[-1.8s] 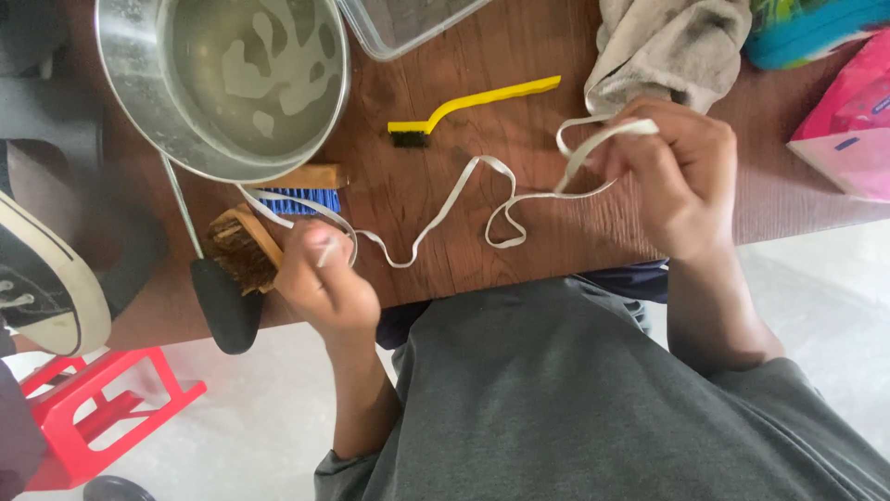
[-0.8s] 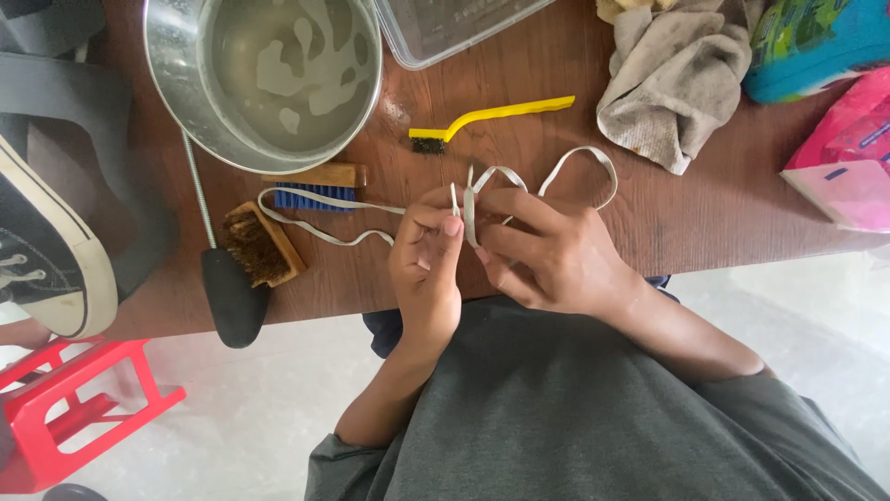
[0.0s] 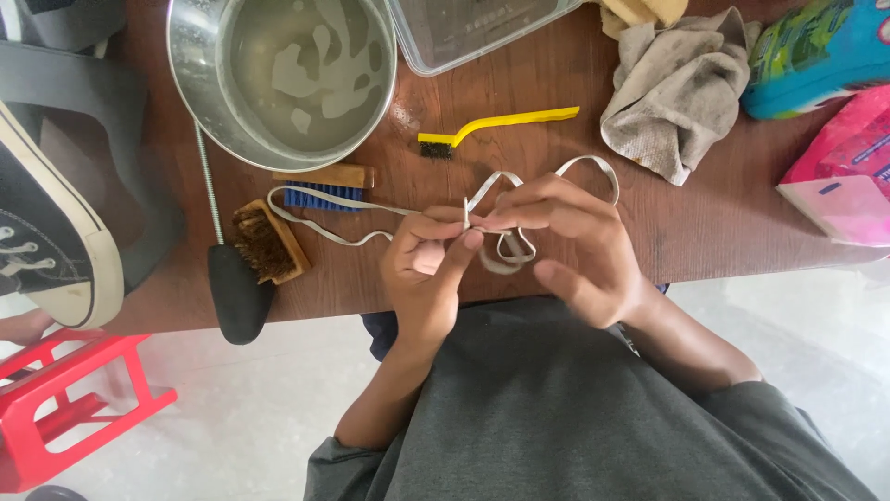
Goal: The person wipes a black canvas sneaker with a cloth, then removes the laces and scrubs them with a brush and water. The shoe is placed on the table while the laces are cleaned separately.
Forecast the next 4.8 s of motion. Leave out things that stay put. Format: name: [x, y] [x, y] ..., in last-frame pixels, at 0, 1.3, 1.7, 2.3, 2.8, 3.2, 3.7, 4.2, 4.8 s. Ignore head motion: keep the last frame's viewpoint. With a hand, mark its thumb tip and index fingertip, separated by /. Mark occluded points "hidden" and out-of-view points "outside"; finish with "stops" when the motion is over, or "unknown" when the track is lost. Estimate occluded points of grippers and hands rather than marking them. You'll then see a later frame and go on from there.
white shoelace: [480, 209] [423, 247] [432, 228] [422, 220] [455, 212] [485, 215] [417, 214] [422, 209] [449, 216]
left hand: [478, 234]/[462, 236] [261, 245]/[256, 243] [94, 309]/[101, 313] [490, 227]/[484, 228] [373, 218]/[380, 226] [326, 235]/[354, 251] [454, 225]/[494, 191] [372, 285]/[411, 300] [383, 206]/[373, 212]
right hand: [524, 257]/[488, 227] [495, 241]/[501, 242] [607, 149]/[618, 178] [507, 226]/[502, 212] [588, 180]/[598, 178] [726, 186]/[720, 148] [477, 238]/[473, 220] [439, 318]/[408, 238] [534, 192]/[529, 186]

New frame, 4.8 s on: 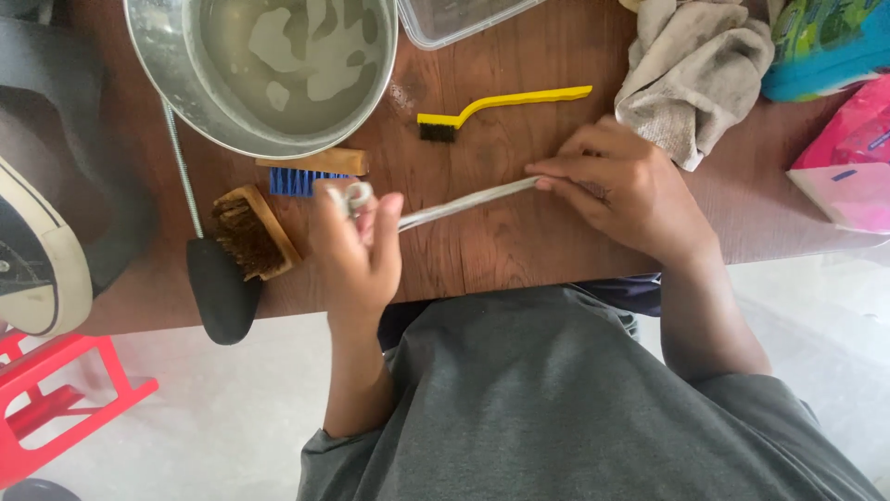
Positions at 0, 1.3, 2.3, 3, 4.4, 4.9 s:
white shoelace: [452, 207] [532, 184] [502, 190] [516, 189] stops
wooden brush with brown bristles: [254, 232] [254, 232] [254, 232] [254, 232] [294, 23] [310, 26]
metal bowl: [261, 45] [261, 45] [261, 45] [261, 45] [261, 45] [256, 11]
left hand: [379, 195]/[367, 202] [523, 210]/[542, 121] [471, 206]/[484, 185] [340, 252]/[327, 236] [281, 141]/[271, 141] [332, 118]/[312, 147]
right hand: [540, 180]/[535, 172] [558, 188]/[556, 191] [564, 180]/[544, 174] [461, 254]/[455, 249] [275, 91]/outside [289, 62]/outside

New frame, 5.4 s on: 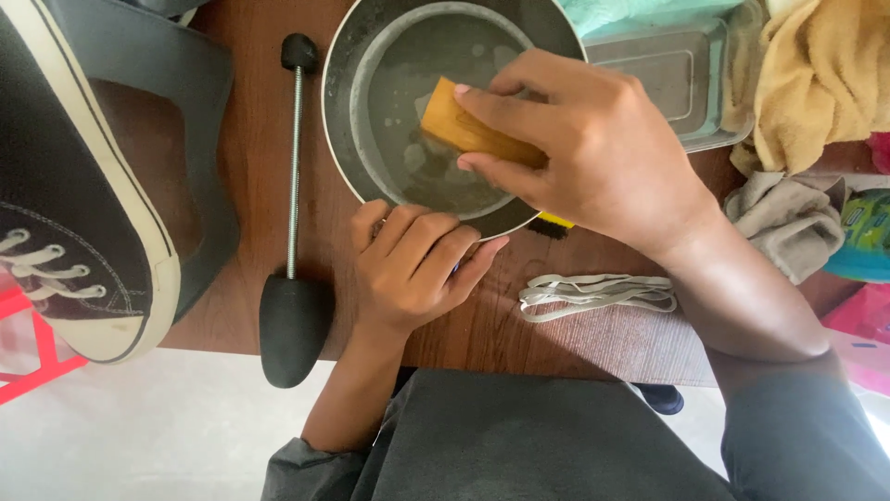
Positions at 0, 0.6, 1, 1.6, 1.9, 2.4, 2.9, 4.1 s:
wooden brush with brown bristles: [481, 127] [529, 92] [505, 129] [523, 103] [509, 118] [526, 109] hidden [661, 111]
left hand: [503, 227]/[466, 241] [501, 232]/[466, 247] [502, 233]/[468, 246] [500, 235]/[468, 247] [501, 240]/[463, 245] [504, 260]/[468, 247] [670, 244]/[654, 202] [652, 227]/[631, 216]
right hand: [469, 151]/[460, 97] [502, 130]/[539, 70] [489, 154]/[522, 116] [498, 138]/[540, 91] [502, 143]/[552, 83] [516, 152]/[580, 116] unknown

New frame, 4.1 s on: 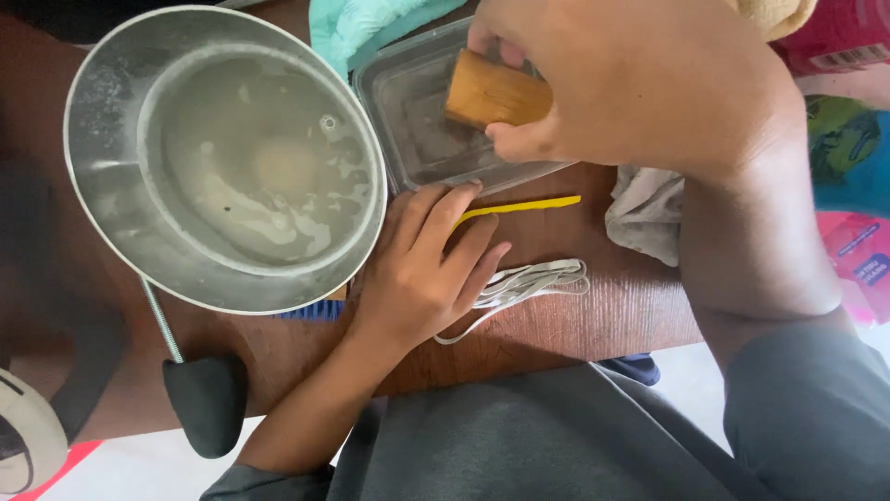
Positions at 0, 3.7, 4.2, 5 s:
white shoelace: [521, 285] [521, 285] [521, 285] [482, 286]
wooden brush with brown bristles: [498, 93] hidden hidden [573, 353]
left hand: [502, 238]/[484, 227] [500, 250]/[493, 238] [501, 257]/[489, 244] [453, 328]/[455, 312]

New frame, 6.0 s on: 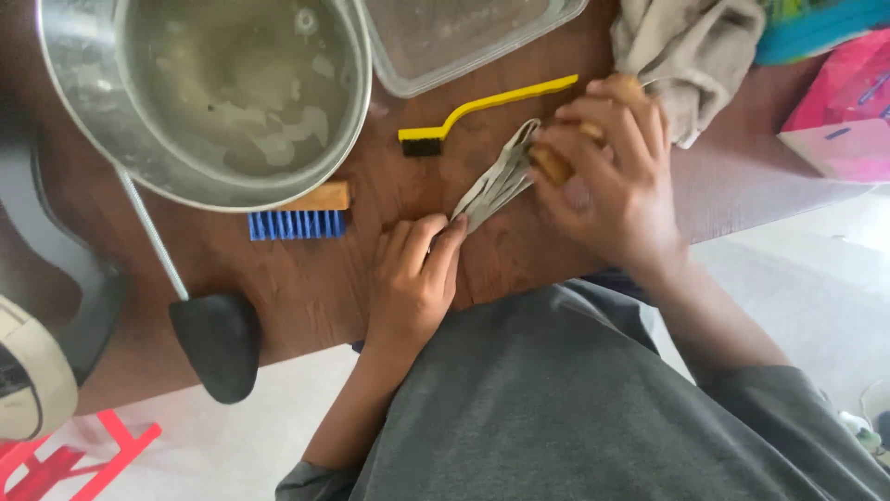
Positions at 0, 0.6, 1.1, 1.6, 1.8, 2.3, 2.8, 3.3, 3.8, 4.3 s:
white shoelace: [498, 181] [463, 204] [489, 176] [477, 189] [466, 210] [511, 176] [555, 156] [523, 178] [529, 191] [464, 229]
wooden brush with brown bristles: [584, 132] [517, 178] [515, 201] [522, 188] [532, 163] [590, 154] [654, 144] [629, 154] [625, 154] [572, 162]
left hand: [454, 228]/[463, 223] [447, 239]/[452, 240] [443, 239]/[449, 243] [460, 259]/[448, 239] [458, 274]/[423, 238] [496, 227]/[500, 222] [550, 169]/[546, 147] [511, 215]/[513, 204] [530, 242]/[525, 165] [455, 280]/[454, 243]
right hand: [531, 156]/[541, 142] [466, 228]/[473, 214] [482, 243]/[471, 234] [477, 241]/[488, 218] [494, 215]/[506, 176] [615, 176]/[587, 135] [704, 170]/[660, 133] [658, 174]/[622, 132] [655, 180]/[625, 130] [527, 166]/[538, 137]

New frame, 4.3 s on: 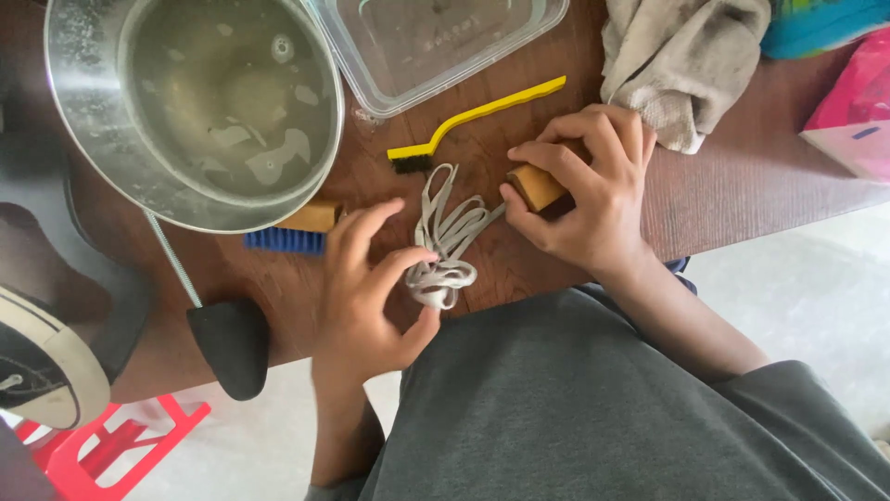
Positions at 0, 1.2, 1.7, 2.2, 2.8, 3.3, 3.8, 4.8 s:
white shoelace: [445, 244] [485, 206] [461, 210] [466, 187] [441, 235] [440, 232] [433, 231] [426, 243]
wooden brush with brown bristles: [549, 178] [544, 205] [536, 183] [484, 217] [477, 199] [480, 202] [487, 193] [477, 184]
yellow-handled brush: [473, 114] [473, 114] [473, 114] [473, 114] [473, 114] [471, 94] [462, 95] [462, 95]
left hand: [434, 295]/[431, 259] [488, 260]/[460, 229] [390, 268]/[413, 233] [437, 246]/[442, 235] [426, 245]/[432, 258] [422, 245]/[428, 258] [424, 250]/[423, 263] [422, 253]/[416, 270]
right hand: [504, 182]/[514, 153] [532, 255]/[543, 194] [506, 213]/[500, 184] [460, 273]/[467, 241] [450, 238]/[465, 235] [459, 233]/[460, 228] [513, 174]/[462, 180] [446, 239]/[444, 214]

